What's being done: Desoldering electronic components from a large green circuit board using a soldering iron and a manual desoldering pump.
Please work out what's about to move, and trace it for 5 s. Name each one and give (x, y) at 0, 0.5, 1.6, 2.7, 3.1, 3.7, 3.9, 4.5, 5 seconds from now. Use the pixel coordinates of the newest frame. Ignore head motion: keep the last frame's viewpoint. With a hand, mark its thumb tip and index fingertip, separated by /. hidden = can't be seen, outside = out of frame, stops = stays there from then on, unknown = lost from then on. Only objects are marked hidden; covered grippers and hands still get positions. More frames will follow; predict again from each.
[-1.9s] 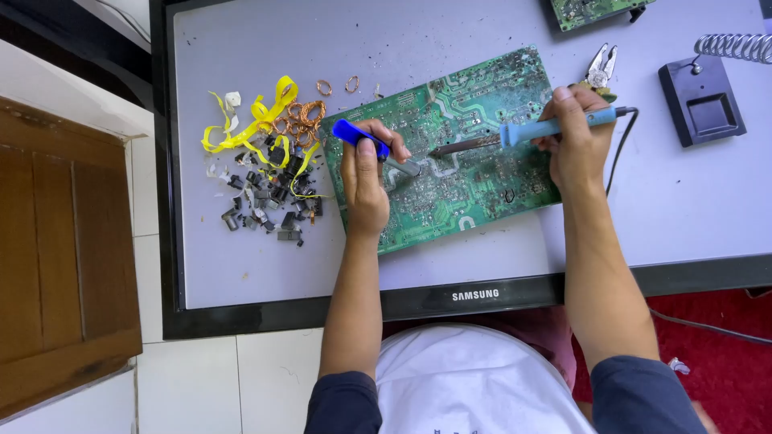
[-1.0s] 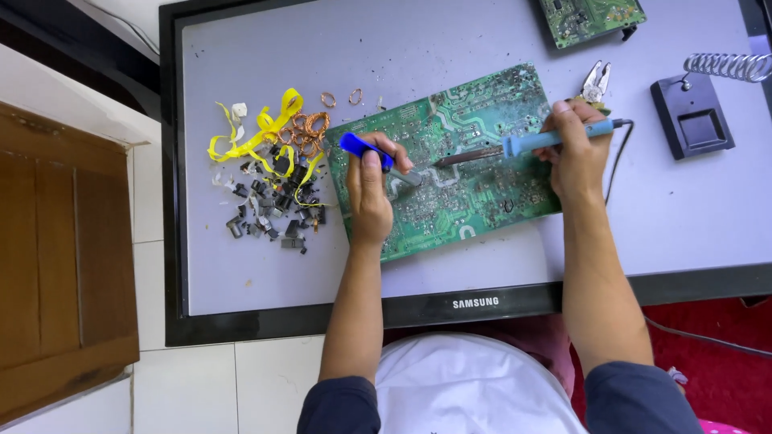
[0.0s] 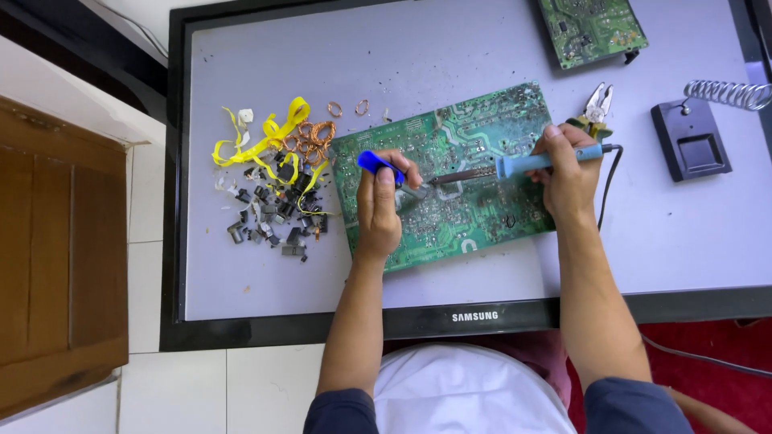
light blue soldering iron: (516, 165) (536, 162) (533, 167) (521, 173) (523, 175) (522, 173) (521, 171) (518, 177) (525, 176)
blue and grey desoldering pump: (391, 174) (384, 169) (384, 172) (377, 175) (370, 179) (377, 185) stops
left hand: (385, 170)/(407, 170) (377, 166)/(399, 167) (377, 168)/(399, 168) (366, 171)/(388, 171) (357, 173)/(379, 172) (368, 180)/(388, 180) stops
right hand: (549, 127)/(539, 152) (574, 124)/(566, 143) (573, 124)/(563, 136) (558, 128)/(542, 152) (558, 128)/(543, 156) (557, 129)/(544, 154) (557, 126)/(544, 152) (551, 129)/(538, 156) (559, 128)/(546, 155)

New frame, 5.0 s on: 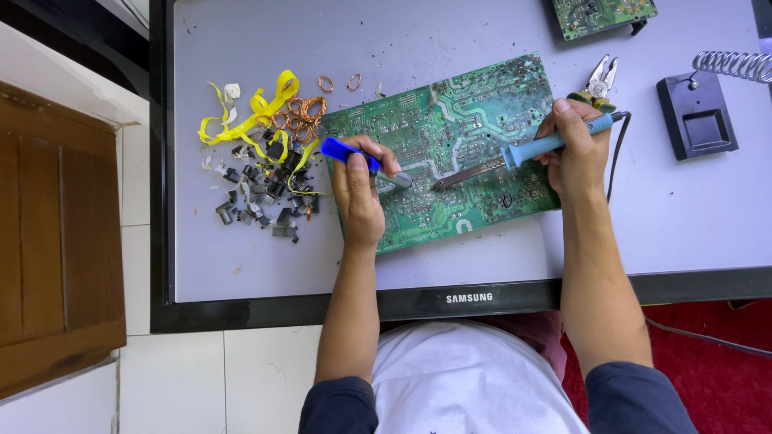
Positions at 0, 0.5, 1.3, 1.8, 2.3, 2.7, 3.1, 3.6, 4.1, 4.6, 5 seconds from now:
light blue soldering iron: (522, 153) (518, 154) (518, 157) (521, 156) (519, 154) (507, 151) (515, 155) (505, 154) (457, 154) (450, 147) (534, 143)
right hand: (559, 101)/(545, 131) (553, 103)/(540, 132) (551, 108)/(539, 136) (550, 109)/(542, 138) (548, 99)/(543, 132) (515, 99)/(525, 136) (536, 98)/(543, 139) (516, 98)/(529, 140) (430, 127)/(467, 152) (429, 113)/(459, 152) (566, 91)/(576, 133)

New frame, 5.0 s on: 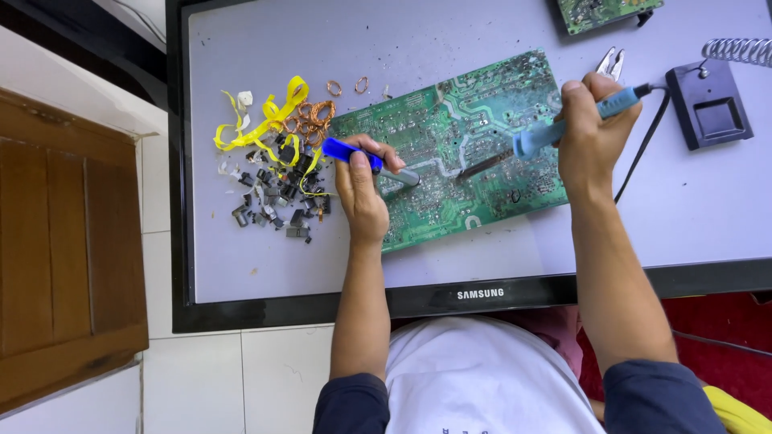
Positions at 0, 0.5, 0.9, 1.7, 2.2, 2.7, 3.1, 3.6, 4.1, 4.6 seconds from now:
light blue soldering iron: (539, 137) (542, 149) (538, 151) (541, 148) (546, 171) (549, 165) (554, 166) (551, 170) stops
right hand: (570, 85)/(581, 126) (578, 104)/(571, 131) (574, 106)/(567, 139) (571, 99)/(571, 127) (592, 132)/(588, 163) (595, 131)/(590, 163) (604, 130)/(601, 151) (595, 133)/(589, 161) stops

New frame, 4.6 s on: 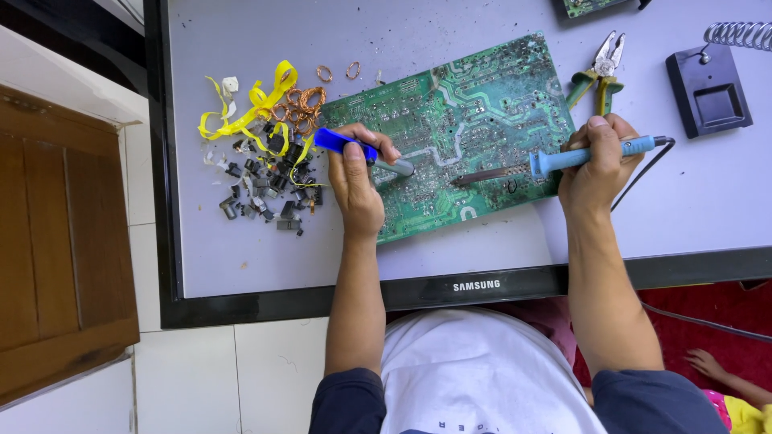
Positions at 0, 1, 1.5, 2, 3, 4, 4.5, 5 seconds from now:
light blue soldering iron: (550, 162) (559, 159) (558, 157) (536, 150) (543, 148) (538, 162) (525, 146) (549, 148)
right hand: (595, 121)/(587, 147) (603, 112)/(600, 143) (602, 110)/(602, 143) (556, 97)/(577, 141) (567, 94)/(585, 136) (555, 118)/(577, 158) (535, 95)/(566, 135) (579, 98)/(592, 132)

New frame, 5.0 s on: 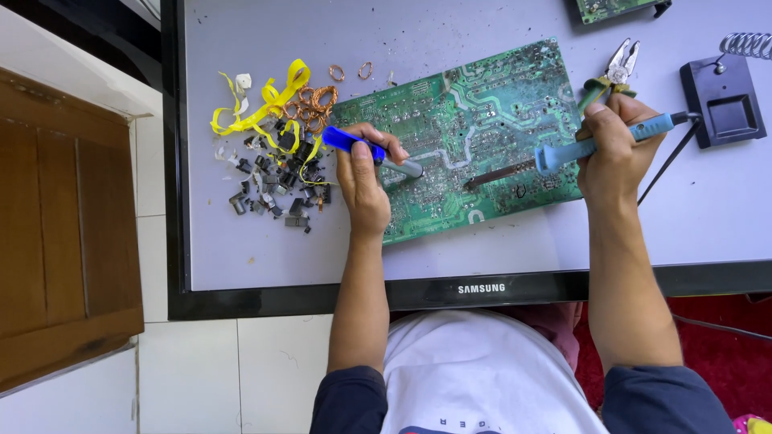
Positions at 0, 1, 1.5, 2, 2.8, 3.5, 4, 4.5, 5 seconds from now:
light blue soldering iron: (560, 154) (560, 158) (560, 176) (571, 168) (563, 160) (537, 174) (572, 170) (579, 163) (557, 163)
blue and grey desoldering pump: (373, 152) (374, 152) (374, 153) (373, 152) (372, 151) (374, 148) (419, 149) (448, 154) (392, 141)
left hand: (360, 146)/(380, 142) (361, 145)/(381, 141) (363, 146)/(383, 142) (361, 145)/(378, 141) (360, 146)/(379, 141) (363, 141)/(384, 141) (433, 149)/(439, 139) (470, 159)/(474, 157) (401, 133)/(402, 122)
right hand: (591, 105)/(604, 140) (597, 112)/(603, 150) (593, 139)/(602, 173) (590, 126)/(615, 154) (592, 116)/(611, 148) (538, 147)/(586, 174) (595, 121)/(627, 156) (614, 119)/(632, 157) (591, 121)/(609, 159)

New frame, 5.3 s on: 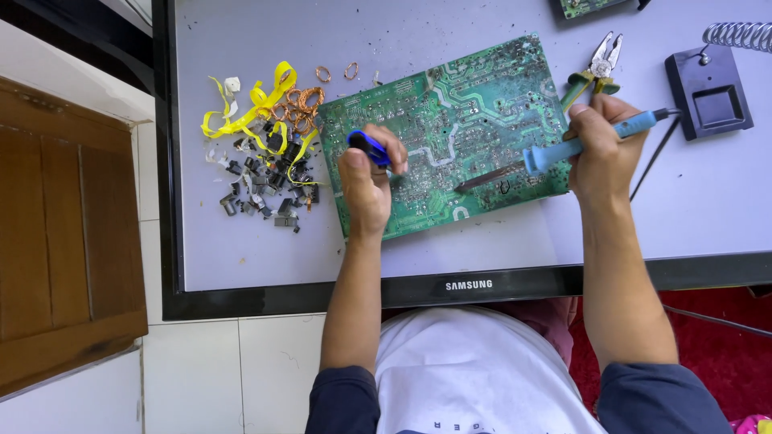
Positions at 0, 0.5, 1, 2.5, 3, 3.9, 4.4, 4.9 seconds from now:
light blue soldering iron: (549, 154) (529, 149) (519, 160) (549, 164) (538, 169) (533, 157) (532, 166) (530, 167)
blue and grey desoldering pump: (376, 154) (387, 132) (377, 139) (369, 152) (374, 154) (365, 164) (375, 166) (379, 146)
left hand: (359, 155)/(396, 164) (393, 136)/(414, 139) (401, 144)/(391, 116) (386, 151)/(375, 139) (393, 154)/(382, 143) (340, 160)/(380, 178) (370, 161)/(395, 179) (387, 150)/(406, 148)
right hand: (576, 108)/(596, 142) (559, 104)/(578, 140) (540, 118)/(550, 155) (585, 126)/(598, 162) (572, 132)/(577, 164) (565, 110)/(579, 150) (572, 123)/(577, 163) (563, 122)/(572, 163)

